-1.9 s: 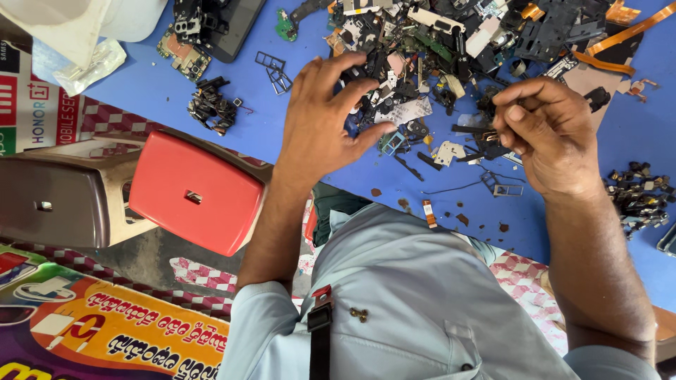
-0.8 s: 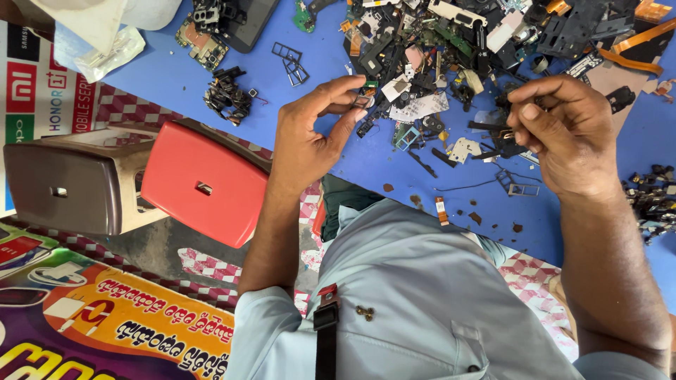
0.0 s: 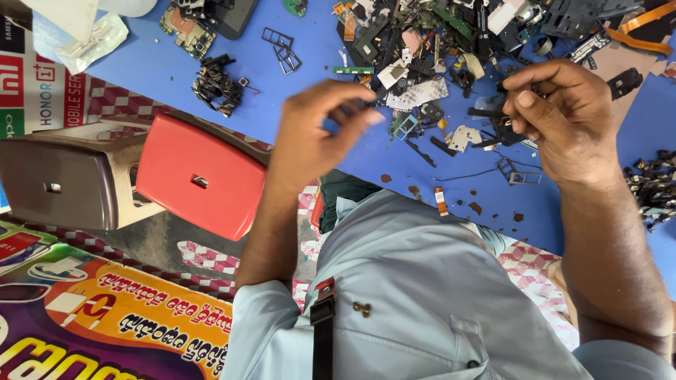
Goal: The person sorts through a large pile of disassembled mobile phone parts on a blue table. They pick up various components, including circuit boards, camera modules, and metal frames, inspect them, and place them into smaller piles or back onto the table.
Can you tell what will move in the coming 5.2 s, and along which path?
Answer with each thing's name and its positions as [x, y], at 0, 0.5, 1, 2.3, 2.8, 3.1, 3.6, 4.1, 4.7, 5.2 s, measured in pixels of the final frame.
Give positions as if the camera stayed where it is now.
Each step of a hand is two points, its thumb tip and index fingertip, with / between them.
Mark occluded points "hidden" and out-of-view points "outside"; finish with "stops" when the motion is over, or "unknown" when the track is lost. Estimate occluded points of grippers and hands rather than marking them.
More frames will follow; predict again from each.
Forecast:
narrow green circuit strip: [354, 71] [354, 71] [354, 71] [354, 71] [354, 71] [352, 70] [336, 77] stops
light blue SIM tray: [406, 127] [405, 123] [403, 126] [330, 88] [330, 88] [311, 88] [279, 89] [279, 82] [253, 102] [233, 117]
dark SIM tray frame: hidden hidden hidden [328, 153] hidden hidden hidden [291, 118] [274, 127] [259, 135]
bunch of small dark circuit boards: hidden hidden hidden [459, 123] [476, 122] [477, 118] [478, 89] [488, 79] [461, 118] hidden
left hand: [373, 115]/[371, 95] [405, 135]/[397, 122] [395, 145]/[394, 125] [326, 129]/[339, 118] [342, 96]/[332, 68] [342, 83]/[333, 73] [281, 91]/[287, 83] [253, 72]/[283, 64] [219, 78]/[233, 77] [208, 94]/[230, 89]
right hand: [521, 95]/[515, 90] [518, 95]/[513, 89] [454, 130]/[452, 124] [434, 112]/[428, 103] [452, 114]/[445, 108] [459, 113]/[451, 109] [486, 85]/[483, 83] [529, 62]/[487, 55] [425, 129]/[423, 109] [420, 125]/[419, 118]

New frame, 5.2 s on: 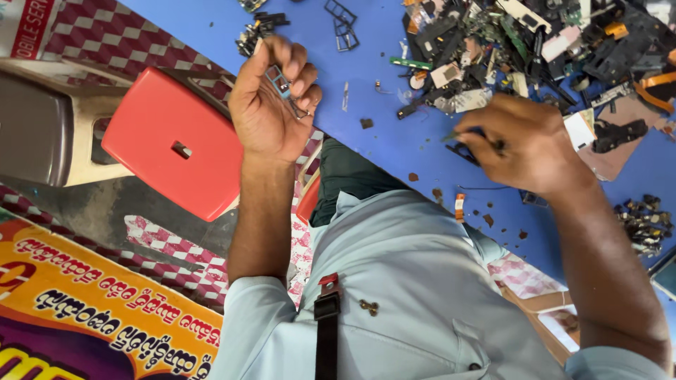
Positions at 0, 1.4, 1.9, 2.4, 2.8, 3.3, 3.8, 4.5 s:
narrow green circuit strip: [411, 63] [411, 63] [411, 63] [411, 63] [442, 63] [449, 53] hidden hidden
light blue SIM tray: [279, 81] [321, 101] hidden hidden hidden outside stops
dark SIM tray frame: [298, 108] [339, 114] [341, 74] [342, 30] outside stops
bunch of small dark circuit boards: hidden hidden [428, 38] [490, 73] [542, 101] outside [673, 149] outside
left hand: [255, 48]/[283, 48] [233, 70]/[312, 20] [381, 36]/[370, 13] [381, 49]/[399, 16] [415, 92]/[417, 62] [425, 81]/[436, 47] [471, 97]/[490, 49] [484, 83]/[505, 61]
right hand: [467, 135]/[469, 127] [368, 59]/[363, 17] [400, 43]/[405, 17] [467, 92]/[469, 80] [527, 101]/[527, 70] outside outside outside

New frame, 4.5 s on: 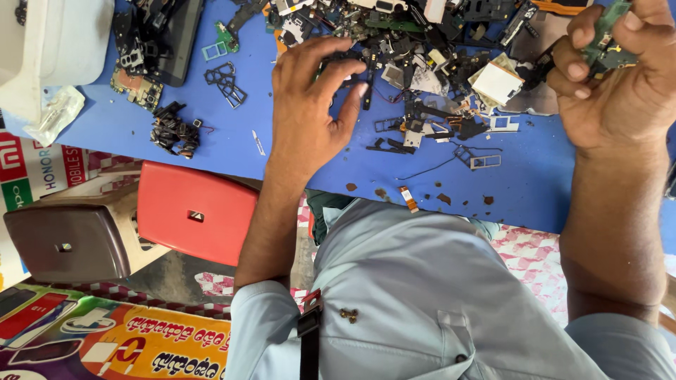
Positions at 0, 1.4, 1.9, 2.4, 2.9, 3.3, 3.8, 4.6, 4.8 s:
bunch of small dark circuit boards: [608, 47] [593, 94] [524, 89] [557, 69] [600, 56] [601, 61] [538, 95] [534, 97] [542, 93]
cream keypad membrane: hidden hidden [502, 66] [519, 73] [508, 57] stops
white rectangular plate: [496, 83] [496, 83] [501, 74] [490, 86] [479, 100] stops
small black and silver speaker module: hidden hidden hidden hidden [535, 44] [537, 49] [479, 98] [480, 90] [494, 79]
left hand: [361, 89]/[360, 67] [435, 155]/[439, 124] [404, 205]/[410, 177] [391, 131]/[385, 117] [406, 126]/[400, 108] [407, 121]/[401, 107] [449, 120]/[462, 85] [435, 84]/[433, 75] [436, 87]/[433, 77]
right hand: [627, 35]/[619, 32] [581, 58]/[565, 61] [488, 100]/[500, 66] [547, 82]/[542, 59] [551, 51]/[566, 55] [558, 52]/[560, 56] [501, 99]/[499, 94] [490, 105]/[491, 101] [505, 98]/[502, 103]

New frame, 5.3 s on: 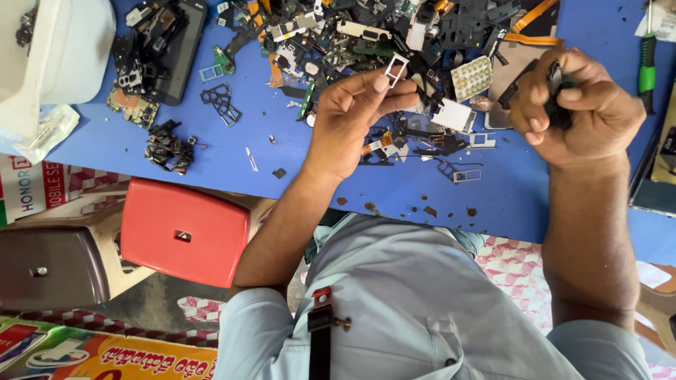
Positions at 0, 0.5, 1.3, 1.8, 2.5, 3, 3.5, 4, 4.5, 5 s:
bunch of small dark circuit boards: [559, 103] [587, 87] [578, 91] outside [553, 84] [553, 76] [603, 70] [659, 64] [593, 70] [539, 89]
small black and silver speaker module: [555, 77] [588, 53] hidden hidden hidden hidden hidden hidden hidden hidden
white SIM tray: [395, 71] [400, 72] [408, 102] hidden hidden [446, 134] stops
black plastic midframe panel: [465, 23] [465, 23] [465, 23] [465, 23] [456, 35] [450, 44] [440, 51] [448, 28] [445, 8] hidden
black phone housing with label: hidden hidden hidden hidden hidden hidden hidden [598, 41] [568, 44] [592, 37]
left hand: [379, 82]/[401, 74] [384, 85]/[406, 75] [404, 107]/[407, 73] [409, 108]/[417, 87] [456, 81]/[473, 21] [442, 72]/outside [422, 87]/[444, 31] [428, 52]/[427, 32] [445, 8]/outside outside
right hand: [573, 93]/[549, 91] [608, 55]/[584, 50] [581, 68]/[568, 49] [618, 57]/[623, 46] [512, 91]/[520, 67] [515, 84]/[526, 78] [503, 44]/[551, 15] [593, 67]/[628, 58] [553, 66]/[572, 48] [505, 97]/[532, 73]

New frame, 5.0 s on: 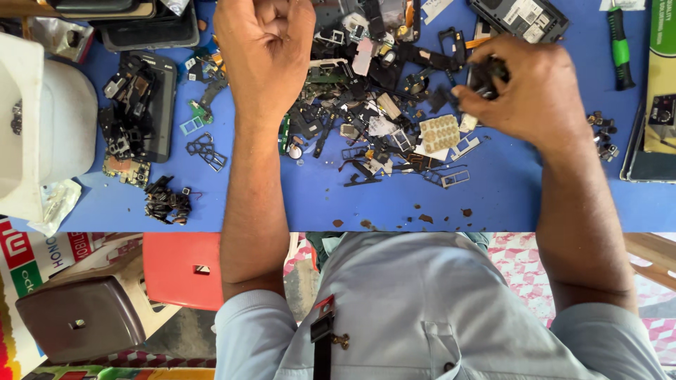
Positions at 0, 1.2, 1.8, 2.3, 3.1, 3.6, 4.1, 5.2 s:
bunch of small dark circuit boards: [489, 76] [481, 64] [488, 108] [628, 140] [516, 145] [507, 146] [542, 136] [541, 146]
small black flex part with camera: hidden [417, 65] [437, 94] [438, 96] [466, 127] [460, 133] [491, 133] [493, 133]
left hand: outside [408, 76]/[417, 28] [441, 110]/[448, 80] [441, 111]/[452, 87] [469, 136]/[477, 115] [464, 143]/[490, 83] [468, 137]/[480, 106] [489, 135]/[496, 125]
right hand: [459, 90]/[478, 63] [436, 80]/[442, 72] [452, 92]/[454, 78] [578, 117]/[592, 109] [476, 144]/[486, 127] [462, 139]/[473, 125] [508, 138]/[509, 131] [493, 139]/[509, 138]

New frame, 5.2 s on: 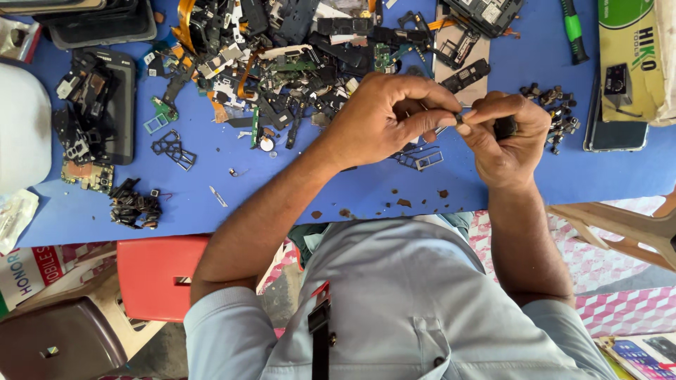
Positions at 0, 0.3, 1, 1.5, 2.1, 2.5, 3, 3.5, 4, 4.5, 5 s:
bunch of small dark circuit boards: [505, 127] [507, 124] [501, 115] [454, 142] [479, 140] [475, 136] [474, 142] [438, 150] [458, 172] [560, 140] [456, 105]
small black flex part with camera: [457, 117] [455, 110] [244, 191] [119, 238] hidden hidden hidden hidden hidden hidden hidden
left hand: [452, 120]/[458, 109] [446, 118]/[453, 104] [330, 160]/[328, 143] [129, 235]/[110, 234] [168, 219]/[122, 218] [172, 217]/[122, 218] [164, 207]/[152, 202] [276, 189]/[264, 183] [411, 181]/[401, 165] [382, 119]/[368, 78] [376, 84]/[372, 65]
right hand: [459, 123]/[474, 121] [457, 116]/[474, 116] [469, 111]/[478, 110] [414, 140]/[429, 133] [435, 133]/[450, 128] [435, 132]/[449, 125] [430, 133]/[446, 126] [396, 149]/[403, 141] [418, 170]/[418, 162] [527, 126]/[535, 112] [453, 81]/[432, 71]

